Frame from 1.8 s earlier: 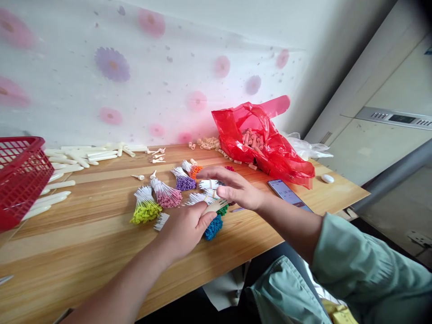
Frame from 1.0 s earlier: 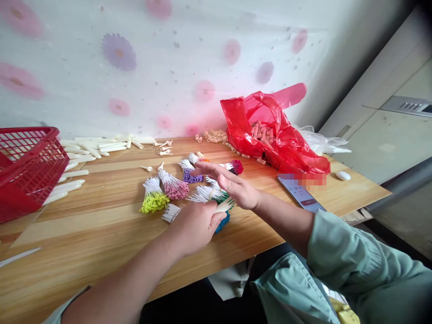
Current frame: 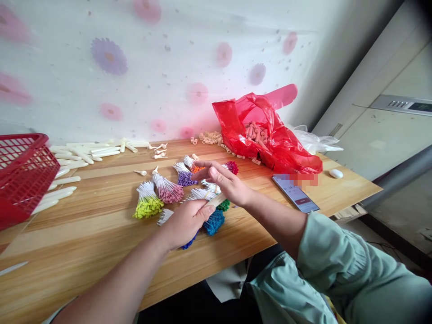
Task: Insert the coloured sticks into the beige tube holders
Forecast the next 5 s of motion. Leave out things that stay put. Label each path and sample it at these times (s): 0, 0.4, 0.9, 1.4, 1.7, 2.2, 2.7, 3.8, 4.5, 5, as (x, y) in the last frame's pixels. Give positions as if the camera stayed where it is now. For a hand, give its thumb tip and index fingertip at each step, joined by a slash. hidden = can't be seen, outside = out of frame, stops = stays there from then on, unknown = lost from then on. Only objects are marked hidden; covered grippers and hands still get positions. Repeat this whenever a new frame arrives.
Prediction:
beige slotted tube holder: (214, 203) (210, 202) (209, 206) (212, 205) (206, 200) (181, 183) (148, 179) (136, 176) (166, 183) (169, 185)
yellow-tipped stick: hidden hidden hidden hidden hidden hidden hidden hidden (180, 186) (182, 195)
left hand: (215, 205)/(207, 219) (216, 202)/(207, 219) (213, 209)/(204, 220) (211, 207)/(203, 212) (208, 203)/(199, 208) (182, 187)/(172, 192) (148, 184)/(139, 187) (145, 179)/(145, 184) (180, 192)/(177, 198) (180, 197)/(182, 206)
right hand: (212, 169)/(197, 167) (217, 195)/(212, 192) (215, 203)/(220, 202) (215, 204)/(219, 202) (212, 198)/(216, 196) (190, 179)/(191, 178) (154, 179)/(156, 173) (168, 194)/(170, 196) (185, 189)/(180, 182) (185, 192)/(183, 193)

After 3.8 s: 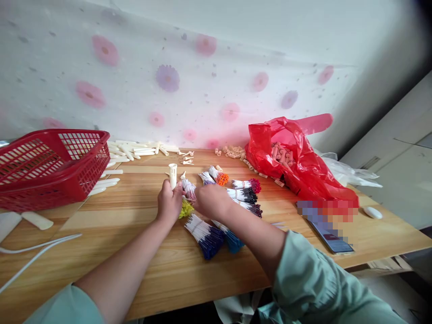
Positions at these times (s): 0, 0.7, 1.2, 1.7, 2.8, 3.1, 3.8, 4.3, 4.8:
beige slotted tube holder: (173, 177) (202, 189) (206, 192) (207, 206) (214, 199) (214, 197) (193, 201) (197, 208) (193, 191)
yellow-tipped stick: hidden (216, 195) (218, 204) (247, 205) (226, 198) (218, 197) hidden hidden hidden
left hand: (180, 181)/(178, 186) (215, 200)/(209, 205) (216, 206)/(214, 214) (216, 204)/(213, 208) (211, 202)/(210, 193) (209, 200)/(207, 191) (185, 196)/(193, 198) (185, 203)/(195, 204) (185, 190)/(196, 185)
right hand: (198, 199)/(199, 201) (220, 199)/(216, 191) (223, 202)/(220, 203) (252, 214)/(252, 212) (230, 198)/(230, 201) (228, 196)/(225, 199) (200, 195)/(204, 198) (207, 192)/(207, 194) (217, 192)/(215, 198)

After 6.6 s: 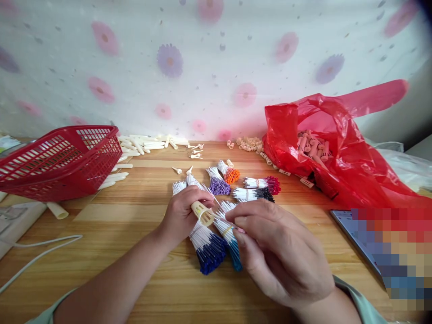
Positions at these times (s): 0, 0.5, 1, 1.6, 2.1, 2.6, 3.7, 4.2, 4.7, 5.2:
beige slotted tube holder: (203, 213) (202, 215) (205, 209) (208, 203) (210, 204) (210, 198) (189, 182) (230, 197) (220, 208) (206, 188)
pink-tipped stick: (229, 224) (236, 230) (228, 217) (220, 206) (221, 206) hidden hidden hidden hidden hidden
left hand: (212, 203)/(213, 205) (212, 203)/(214, 207) (210, 201)/(212, 202) (207, 210)/(208, 192) (209, 210)/(208, 193) (206, 201)/(201, 191) (193, 185)/(191, 191) (221, 197)/(226, 197) (231, 203)/(232, 207) (233, 202)/(234, 209)
right hand: (239, 236)/(231, 238) (246, 239)/(236, 243) (239, 230)/(230, 231) (229, 210)/(220, 210) (229, 208)/(222, 209) (226, 197)/(223, 205) (233, 183)/(230, 186) (246, 181)/(245, 184) (242, 204)/(239, 199) (247, 200)/(240, 197)

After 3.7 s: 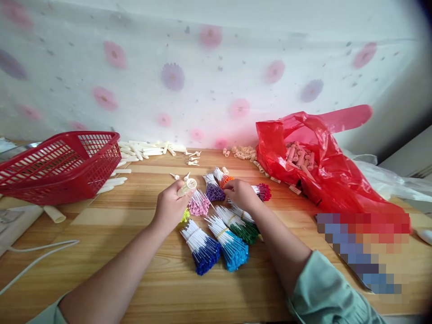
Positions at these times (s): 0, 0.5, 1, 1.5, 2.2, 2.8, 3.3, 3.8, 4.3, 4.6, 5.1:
beige slotted tube holder: (187, 187) (225, 203) (215, 211) (203, 193) (216, 211) (221, 207) (225, 200) (227, 199) (225, 197) (225, 195) (210, 189)
purple-tipped stick: hidden hidden (236, 201) (233, 203) (290, 232) (252, 211) (240, 201) (236, 199) (229, 197) (228, 196) hidden
left hand: (191, 191)/(189, 196) (216, 202)/(221, 202) (225, 207)/(226, 211) (227, 206)/(228, 213) (230, 202)/(226, 209) (230, 205)/(227, 203) (225, 205)/(225, 190) (228, 203)/(222, 198) (225, 200)/(218, 196) (223, 199)/(215, 197) (207, 192)/(207, 195)
right hand: (228, 189)/(225, 192) (240, 188)/(239, 191) (235, 208)/(233, 203) (239, 204)/(233, 201) (299, 244)/(305, 235) (261, 221)/(259, 219) (248, 204)/(240, 202) (245, 199)/(243, 204) (239, 195)/(239, 198) (239, 196)/(237, 196) (234, 176)/(234, 178)

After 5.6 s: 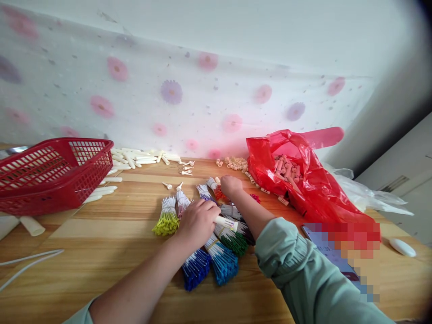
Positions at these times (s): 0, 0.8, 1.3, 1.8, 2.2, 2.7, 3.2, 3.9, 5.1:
beige slotted tube holder: (225, 222) (219, 210) (214, 202) (203, 197) (197, 192) (203, 203) (211, 225) (216, 214) (217, 208)
orange-tipped stick: hidden hidden hidden hidden (213, 196) (218, 207) (258, 244) (242, 217) (222, 209)
left hand: (211, 218)/(220, 217) (224, 205)/(221, 202) (203, 202)/(216, 194) (203, 200)/(206, 201) (212, 201)/(209, 202) (218, 208)/(218, 209) (225, 219)/(224, 221) (223, 216)/(218, 212) (212, 205)/(211, 200)
right hand: (219, 188)/(222, 184) (230, 191)/(233, 189) (230, 199)/(230, 203) (223, 183)/(225, 184) (221, 192)/(215, 189) (226, 207)/(223, 208) (267, 250)/(265, 255) (248, 223)/(248, 221) (229, 209)/(227, 212)

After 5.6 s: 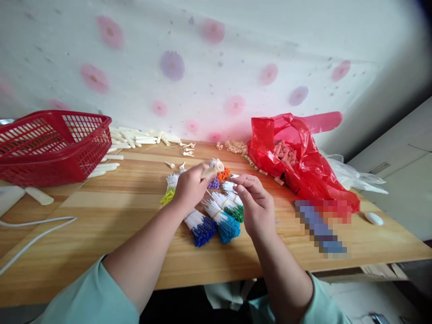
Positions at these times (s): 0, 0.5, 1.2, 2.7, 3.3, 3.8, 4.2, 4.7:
beige slotted tube holder: (211, 171) (218, 179) (222, 188) (218, 193) (221, 197) (226, 186) (229, 189) (218, 185)
blue-tipped stick: hidden hidden (227, 228) hidden (258, 195) (243, 184) (242, 186) hidden
left hand: (215, 176)/(211, 180) (225, 189)/(222, 192) (231, 198)/(225, 202) (227, 188)/(223, 194) (230, 190)/(226, 196) (227, 189)/(226, 184) (230, 192)/(226, 190) (227, 190)/(217, 196)
right hand: (237, 190)/(229, 186) (213, 225)/(211, 227) (251, 225)/(251, 232) unknown

